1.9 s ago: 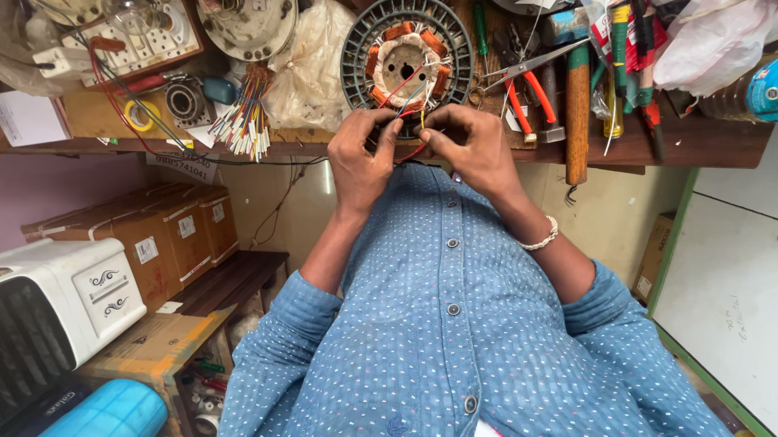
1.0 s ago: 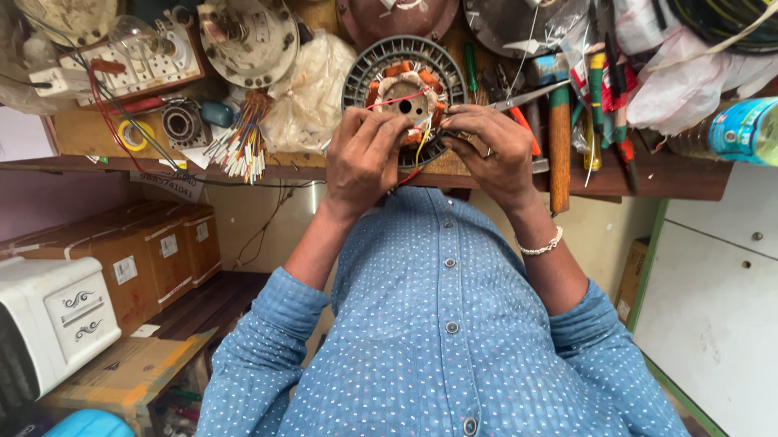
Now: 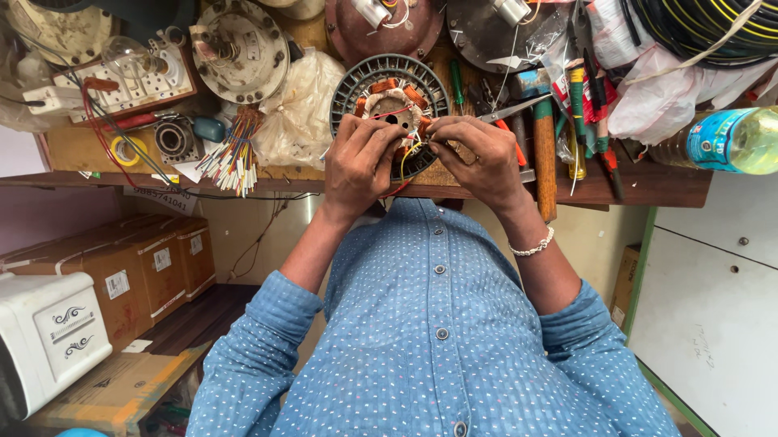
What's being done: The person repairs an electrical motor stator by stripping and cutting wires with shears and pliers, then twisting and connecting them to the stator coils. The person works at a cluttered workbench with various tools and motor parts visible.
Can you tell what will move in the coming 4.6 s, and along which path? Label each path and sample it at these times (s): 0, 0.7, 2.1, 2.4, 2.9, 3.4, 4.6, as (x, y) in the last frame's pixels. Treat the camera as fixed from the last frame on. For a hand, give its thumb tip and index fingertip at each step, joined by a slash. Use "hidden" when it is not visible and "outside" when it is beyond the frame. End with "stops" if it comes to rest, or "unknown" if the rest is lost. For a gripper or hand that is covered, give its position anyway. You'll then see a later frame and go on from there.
yellow lead wire: (406, 155) (404, 153) (407, 150) (413, 145) (422, 146) (420, 140) (421, 138)
left hand: (397, 142)/(400, 127) (397, 147)/(401, 125) (406, 144)/(403, 134) (403, 140)/(401, 132) (408, 143)/(405, 133) (407, 133)/(405, 122) (409, 132)/(406, 125)
right hand: (429, 144)/(435, 134) (428, 148)/(430, 136) (433, 135)/(439, 131) (470, 130)/(459, 113) (443, 140)/(448, 125) (453, 135)/(453, 127) (474, 125)/(464, 122)

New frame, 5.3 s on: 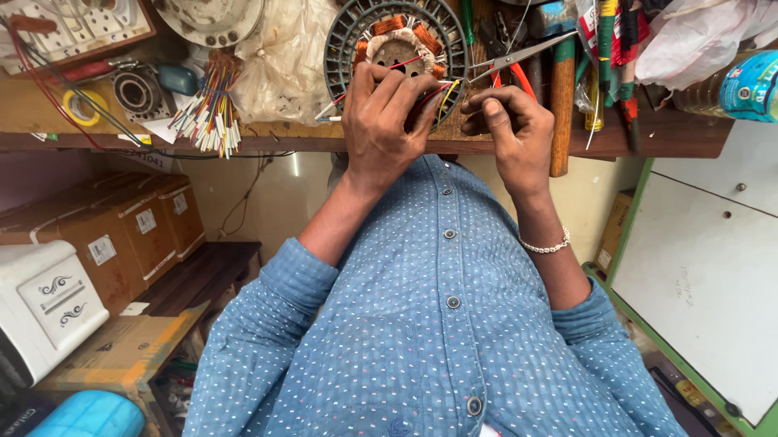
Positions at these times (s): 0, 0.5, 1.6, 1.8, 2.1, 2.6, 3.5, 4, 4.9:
steel scissors: (506, 61) (506, 61) (506, 61) (506, 61) (506, 61) (506, 61) (506, 61) (506, 61) (523, 61)
yellow lead wire: (447, 96) (449, 95) (448, 99) (444, 100) (431, 119) (436, 119) (442, 120) (443, 109) (456, 105)
red lead wire: hidden hidden hidden hidden (400, 153) (391, 153) (403, 150) (410, 148) (431, 137)
left hand: (438, 94)/(430, 80) (437, 107)/(434, 99) (439, 90)/(431, 87) (439, 105)/(432, 73) (433, 96)/(443, 82) (416, 103)/(422, 81) (429, 102)/(426, 81) (425, 93)/(422, 76) (423, 124)/(417, 120)
right hand: (487, 100)/(475, 101) (463, 93)/(459, 89) (470, 87)/(457, 89) (463, 89)/(452, 90) (444, 100)/(443, 95) (445, 95)/(439, 96) (450, 89)/(442, 91) (483, 80)/(470, 81) (462, 92)/(478, 66)

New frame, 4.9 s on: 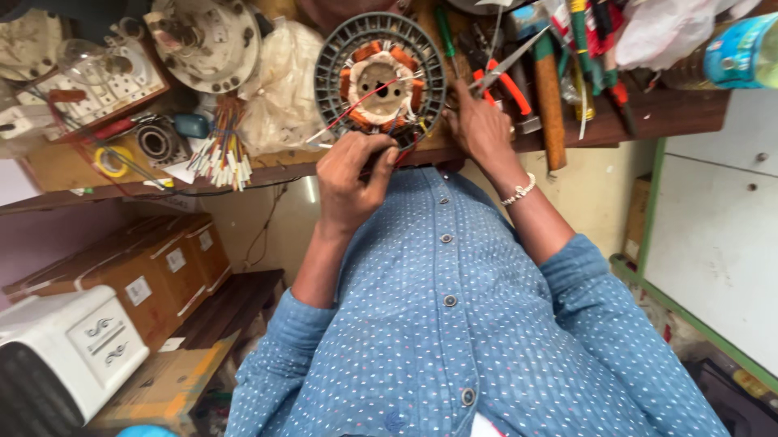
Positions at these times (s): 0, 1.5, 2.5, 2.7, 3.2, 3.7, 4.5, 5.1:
steel scissors: (492, 75) (467, 129) (523, 159) (497, 176) (480, 172) (464, 171) (489, 107) (465, 123)
yellow lead wire: (419, 125) (471, 95) (460, 87) (466, 70) (463, 83) (473, 90) (436, 121) (428, 123)
red lead wire: (404, 155) (420, 152) (420, 152) (420, 152) (420, 152) (420, 152) (420, 152) (409, 158)
left hand: (395, 146)/(388, 143) (447, 94)/(447, 87) (440, 95)/(443, 83) (447, 89)/(443, 71) (431, 100)/(434, 85) (427, 111)/(428, 99) (364, 170)/(357, 157) (402, 180)/(386, 165)
right hand: (444, 111)/(456, 86) (460, 165)/(484, 129) (551, 218)/(501, 206) (548, 222)/(486, 230) (532, 212)/(470, 231) (515, 218)/(463, 238) (488, 143)/(514, 124) (450, 116)/(444, 107)

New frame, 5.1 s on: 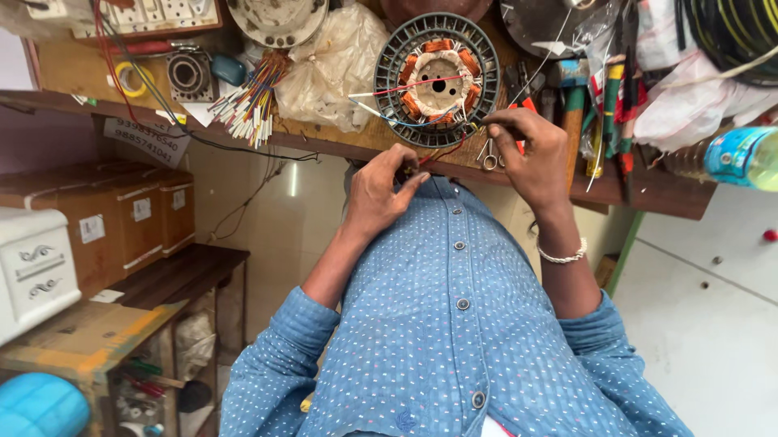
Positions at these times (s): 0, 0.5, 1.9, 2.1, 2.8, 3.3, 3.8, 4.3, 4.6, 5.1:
yellow lead wire: (470, 126) (462, 121) (442, 117) (444, 110) (457, 93) (458, 94) (456, 93) (452, 94) (437, 98) (470, 92)
red lead wire: (440, 154) (445, 145) (420, 156) stops
left hand: (426, 173)/(417, 154) (436, 164)/(427, 153) (457, 89)/(468, 75) (457, 94)/(463, 80) (466, 96)/(464, 85) (460, 96)/(464, 81) (463, 98)/(463, 86) (466, 94)/(462, 86) (458, 85)/(457, 83) (468, 86)/(463, 85)
right hand: (493, 126)/(490, 116) (473, 126)/(477, 116) (480, 94)/(483, 85) (478, 93)/(487, 84) (473, 87)/(479, 83) (490, 83)/(480, 89) (471, 93)/(481, 87) (487, 87)/(493, 87) (503, 95)/(501, 91) (484, 101)/(492, 88)

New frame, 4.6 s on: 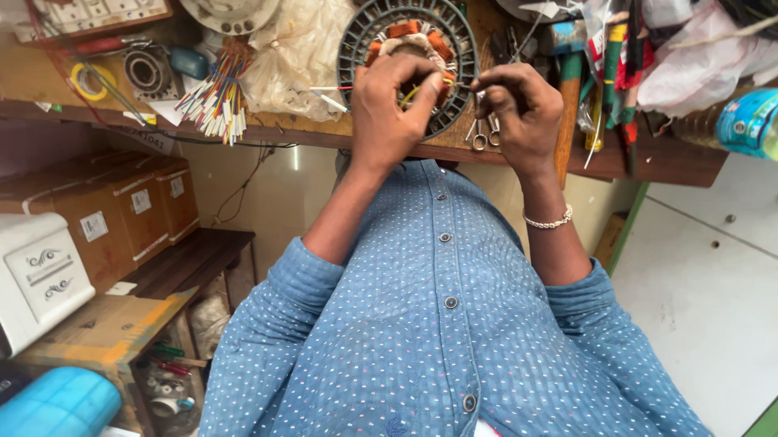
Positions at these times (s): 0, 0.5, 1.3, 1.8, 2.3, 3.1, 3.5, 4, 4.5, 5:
steel scissors: (481, 119) (481, 119) (481, 119) (481, 119) (481, 119) (485, 133) (481, 124) (519, 118) (508, 159) (491, 176)
yellow lead wire: (413, 93) (445, 85) (431, 135) (424, 138) (417, 114) (432, 124) (418, 122) (425, 110) (431, 98) (431, 99)
red lead wire: (406, 144) (406, 144) (406, 144) (406, 144) (406, 144) (406, 144) (406, 144) (406, 144) (403, 109) (409, 114)
left hand: (436, 78)/(435, 75) (446, 79)/(442, 76) (456, 102)/(451, 82) (447, 89)/(448, 75) (428, 76)/(433, 70) (439, 101)/(432, 86) (419, 94)/(425, 78) (439, 99)/(431, 88) (437, 102)/(429, 99) (436, 106)/(429, 96)
right hand: (488, 84)/(486, 78) (467, 92)/(474, 77) (524, 89)/(511, 85) (492, 142)/(498, 131) (500, 146)/(505, 132) (487, 174)/(518, 122) (498, 162)/(492, 140) (502, 175)/(489, 152) (551, 242)/(481, 213) (537, 248)/(471, 225)

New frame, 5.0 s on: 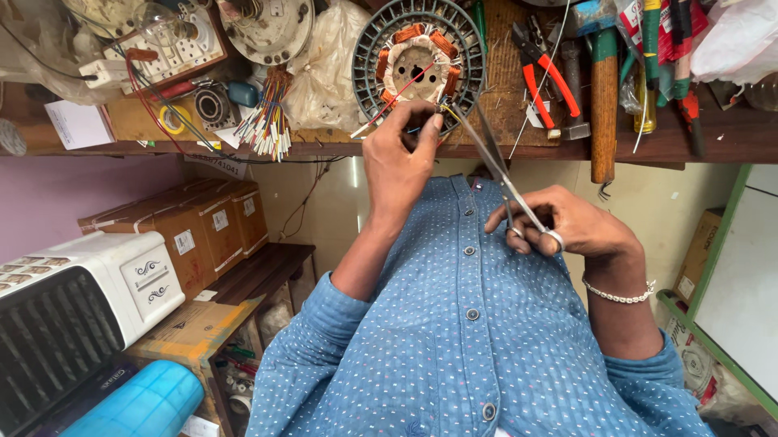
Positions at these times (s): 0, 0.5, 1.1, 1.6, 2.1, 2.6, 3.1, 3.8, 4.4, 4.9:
steel scissors: (502, 180) (465, 175) (441, 133) (440, 129) (549, 104) (501, 73) (485, 86) (485, 86) (485, 86) hidden
yellow lead wire: (442, 109) hidden hidden hidden (443, 125) (443, 125) (443, 125) (443, 125) (424, 113) (398, 132)
red lead wire: (430, 124) (429, 113) (428, 142) (429, 148) (422, 158) (441, 189) (401, 166) stops
left hand: (438, 118)/(431, 109) (422, 118)/(417, 109) (420, 123)/(419, 109) (419, 125)/(422, 110) (410, 157)/(400, 127) (437, 196)/(429, 166) (494, 198)/(499, 159) (422, 169)/(397, 135) (382, 168)/(374, 165) (343, 152)/(343, 156)
right hand: (547, 253)/(491, 231) (502, 248)/(466, 224) (456, 205)/(442, 180) (453, 203)/(441, 171) (508, 171)/(521, 128) (531, 90)/(538, 87) (529, 175)/(519, 160) (507, 138)/(498, 133) (458, 153)/(447, 132) (407, 125)/(406, 119)

